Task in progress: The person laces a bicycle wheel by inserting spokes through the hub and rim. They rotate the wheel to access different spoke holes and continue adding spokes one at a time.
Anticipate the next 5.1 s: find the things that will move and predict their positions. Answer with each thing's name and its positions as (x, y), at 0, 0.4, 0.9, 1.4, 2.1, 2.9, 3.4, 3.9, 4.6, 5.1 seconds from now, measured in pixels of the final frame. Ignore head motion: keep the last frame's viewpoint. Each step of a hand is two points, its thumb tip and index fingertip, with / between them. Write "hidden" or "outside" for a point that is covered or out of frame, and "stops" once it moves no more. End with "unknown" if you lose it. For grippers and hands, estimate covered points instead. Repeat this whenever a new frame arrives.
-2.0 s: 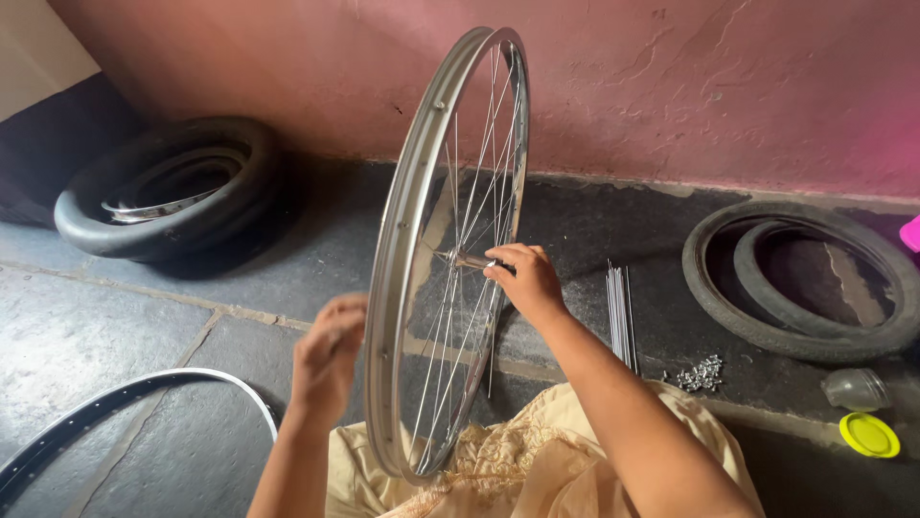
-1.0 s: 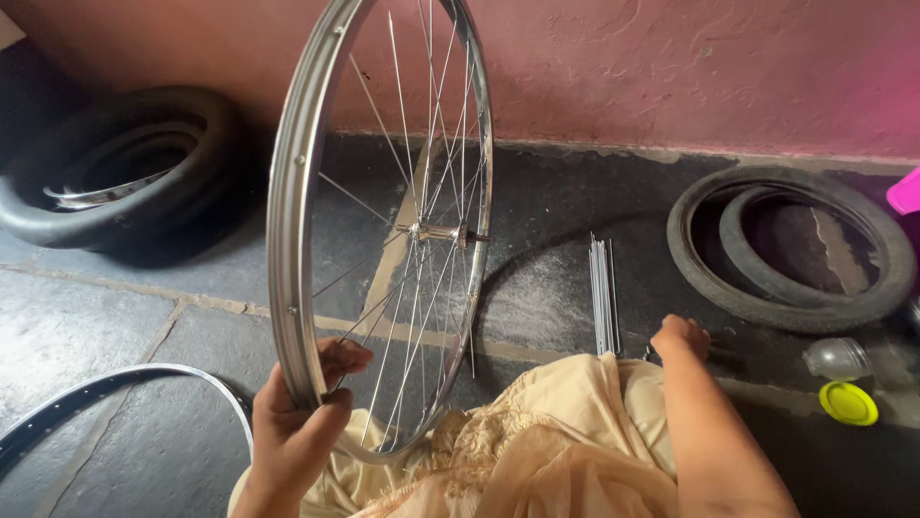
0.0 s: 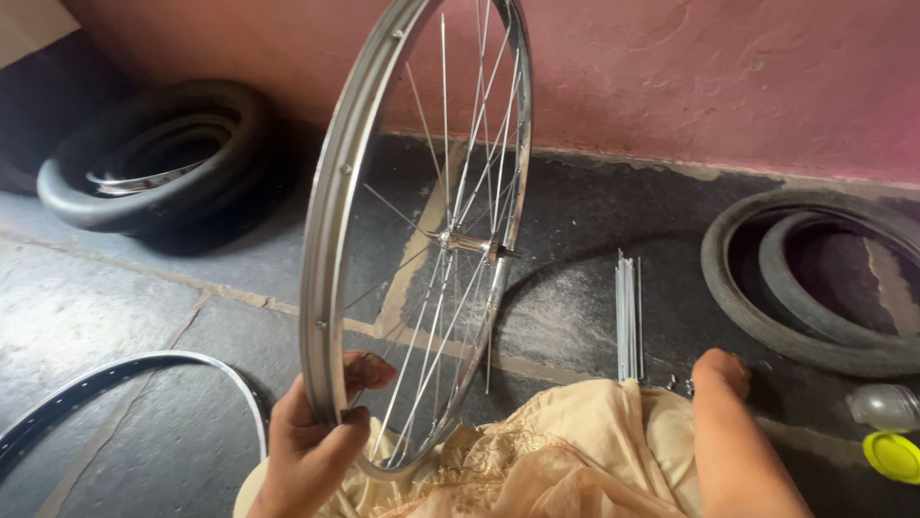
silver spoked bicycle wheel: (438, 237) (422, 237) (418, 234) (463, 239) (494, 278) (491, 284) (484, 298) (481, 308) (474, 308) (461, 316)
small metal spoke nipple: hidden hidden (672, 337) hidden hidden hidden (670, 442) (602, 401) hidden hidden
left hand: (356, 419)/(362, 358) (354, 409)/(358, 355) (366, 399)/(371, 352) (494, 393)/(486, 364) (560, 392)/(568, 388) (566, 433)/(577, 418) (569, 377)/(580, 367) (569, 374)/(581, 361) (559, 387)/(573, 374) (539, 389)/(563, 372)
right hand: (726, 355)/(724, 365) (724, 354)/(729, 369) (658, 328)/(660, 326) (550, 465)/(551, 456) outside outside (676, 451)/(690, 437) (604, 414)/(610, 403) (591, 446)/(574, 416) (578, 448)/(561, 429)

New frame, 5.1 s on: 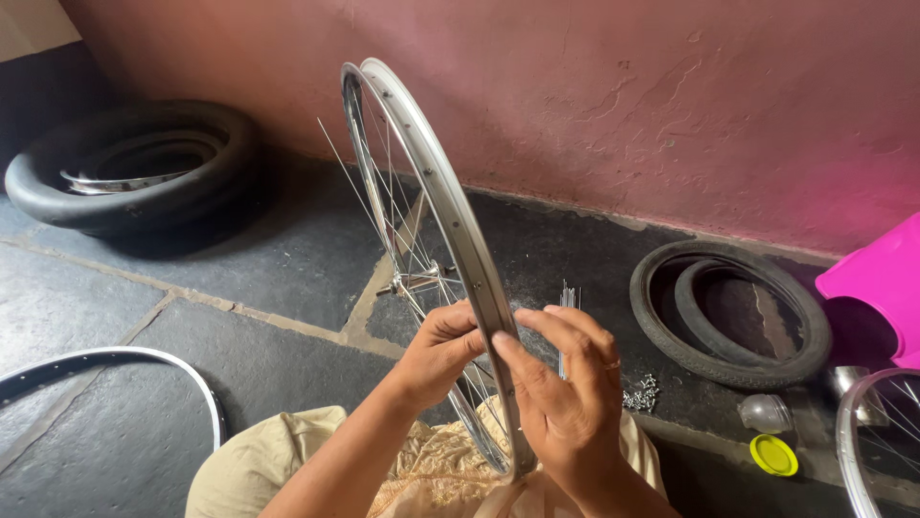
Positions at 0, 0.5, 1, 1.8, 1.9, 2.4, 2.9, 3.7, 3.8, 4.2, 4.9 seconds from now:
right hand: (512, 363)/(500, 338) (516, 374)/(501, 348) (499, 368)/(506, 345) (502, 360)/(500, 337) (498, 354)/(502, 334) (498, 356)/(496, 337) (501, 361)/(500, 338) (500, 360)/(504, 340) (500, 359)/(506, 342) (493, 368)/(491, 335) (504, 384)/(514, 333)

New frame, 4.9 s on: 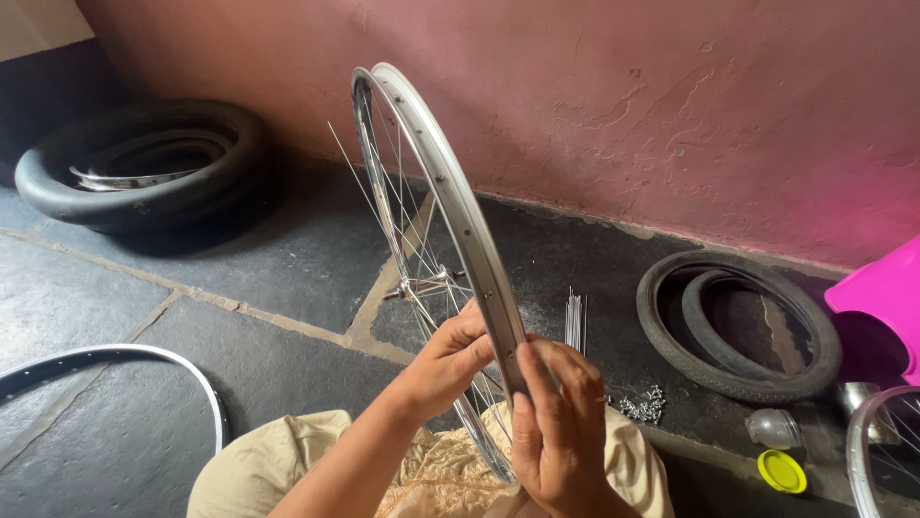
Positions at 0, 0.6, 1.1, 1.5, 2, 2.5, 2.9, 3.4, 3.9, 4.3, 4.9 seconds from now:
silver spoked bicycle wheel: (440, 278) (437, 272) (437, 270) (436, 251) (418, 254) (399, 251) (381, 246) (396, 247) (417, 262) (438, 265) (425, 250)
left hand: (505, 343)/(526, 345) (499, 343)/(510, 331) (498, 347)/(515, 345) (501, 339)/(466, 273) (375, 359)/(385, 297) (385, 409)/(330, 366) (328, 358)/(303, 274) (308, 373)/(300, 283) (310, 436)/(313, 354) (330, 409)/(333, 335) (317, 397)/(318, 323)
right hand: (516, 398)/(529, 346) (493, 409)/(545, 341) (491, 407)/(541, 343) (462, 380)/(521, 314) (522, 353)/(538, 323) (564, 378)/(580, 374) (571, 385)/(581, 381) (583, 376)/(585, 378) (591, 370)/(591, 372) (582, 373)/(576, 358) (560, 280)/(561, 275)

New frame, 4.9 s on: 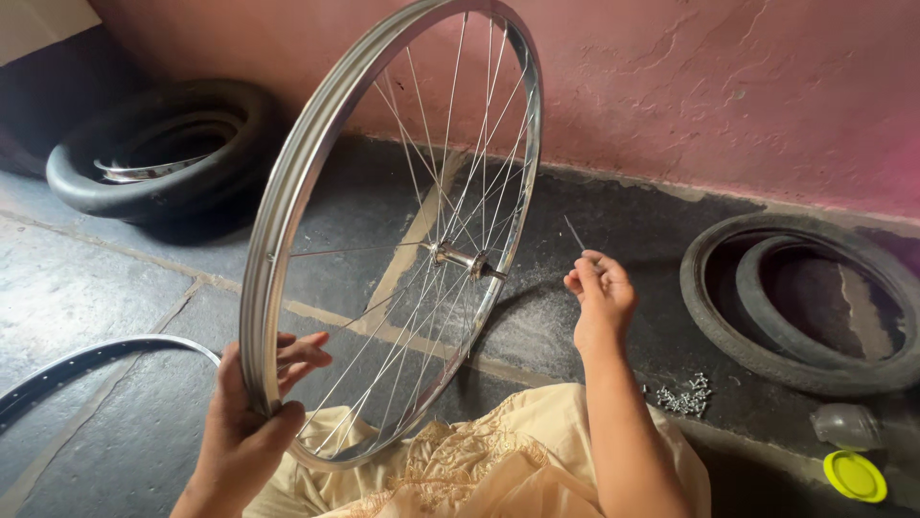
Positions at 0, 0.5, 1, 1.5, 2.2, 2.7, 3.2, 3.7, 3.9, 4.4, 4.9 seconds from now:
silver spoked bicycle wheel: (413, 242) (406, 229) (382, 225) (385, 226) (410, 229) (400, 245) (416, 252) (415, 250) (418, 246) (405, 250) (410, 247)
single steel spoke: (584, 249) (583, 274) (575, 274) (573, 280) (534, 272) (461, 250) (455, 259) (453, 262) (454, 261) (521, 266) (495, 267)
left hand: (296, 413)/(288, 334) (285, 384)/(267, 312) (250, 379)/(225, 291) (256, 382)/(231, 292) (285, 394)/(269, 314) (310, 404)/(292, 325) (246, 348)/(292, 315) (225, 363)/(279, 295) (314, 432)/(290, 336) (317, 410)/(289, 337) (319, 412)/(297, 339)
right hand: (584, 263)/(585, 256) (697, 300)/(669, 299) (675, 292)/(648, 292) (665, 292)/(640, 293) (600, 275)/(586, 277) (463, 256)/(493, 237) (458, 267)/(479, 254) (459, 271)/(480, 257) (463, 272)/(482, 257) (567, 262)/(544, 264) (524, 268)/(526, 263)

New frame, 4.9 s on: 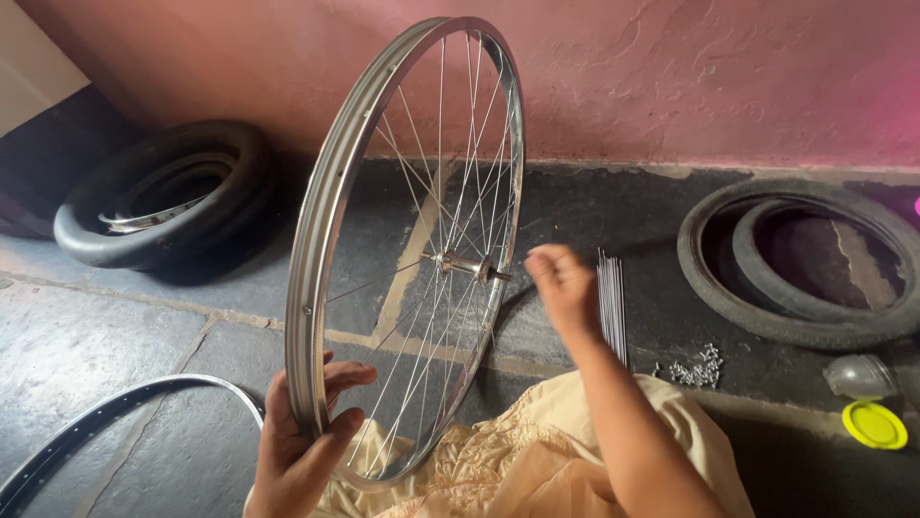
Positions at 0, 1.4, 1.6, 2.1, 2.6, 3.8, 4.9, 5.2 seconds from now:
silver spoked bicycle wheel: (421, 255) (442, 231) (438, 236) (443, 230) (441, 234) (428, 236) (405, 244) (429, 241)
single steel spoke: (503, 265) (506, 273) (509, 277) (504, 295) (582, 284) (558, 316) (542, 321) (542, 321)
left hand: (355, 420)/(327, 354) (352, 252)/(377, 212) (350, 272)/(366, 229) (314, 229)/(357, 217) (361, 219)/(355, 196) (334, 215)/(333, 188) (320, 214)/(327, 198) (369, 227)/(376, 202)
right hand: (531, 262)/(533, 257) (507, 281)/(507, 272) (510, 281)/(510, 272) (511, 281)/(512, 273) (554, 270)/(558, 254) (547, 291)/(544, 290) (663, 365)/(680, 364) (662, 360)/(680, 350)

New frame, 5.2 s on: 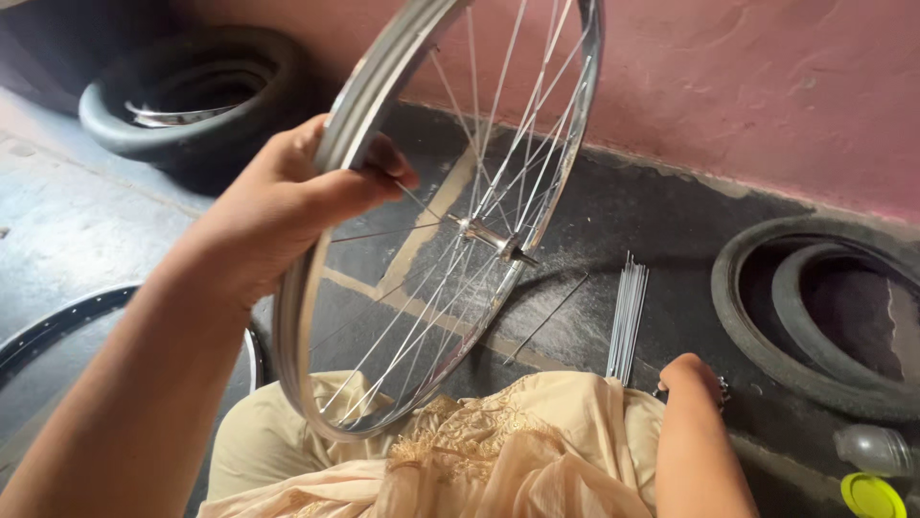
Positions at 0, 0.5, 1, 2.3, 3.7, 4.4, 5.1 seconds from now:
silver spoked bicycle wheel: (453, 216) (446, 221) (463, 224) (497, 269) (474, 245) (447, 224) (439, 230)
small metal spoke nipple: hidden (644, 343) (614, 362) hidden hidden hidden hidden
left hand: (388, 186)/(402, 158) (416, 201)/(418, 175) (497, 163)/(497, 119) (518, 276)/(535, 282) (471, 286)/(482, 283) (323, 258)/(337, 239) (318, 268)/(329, 255)
right hand: (662, 383)/(683, 377) (632, 339)/(638, 346) (601, 360)/(604, 356) (466, 504)/(456, 500) (444, 467)/(438, 462) (288, 424)/(273, 410) (298, 436)/(278, 414)

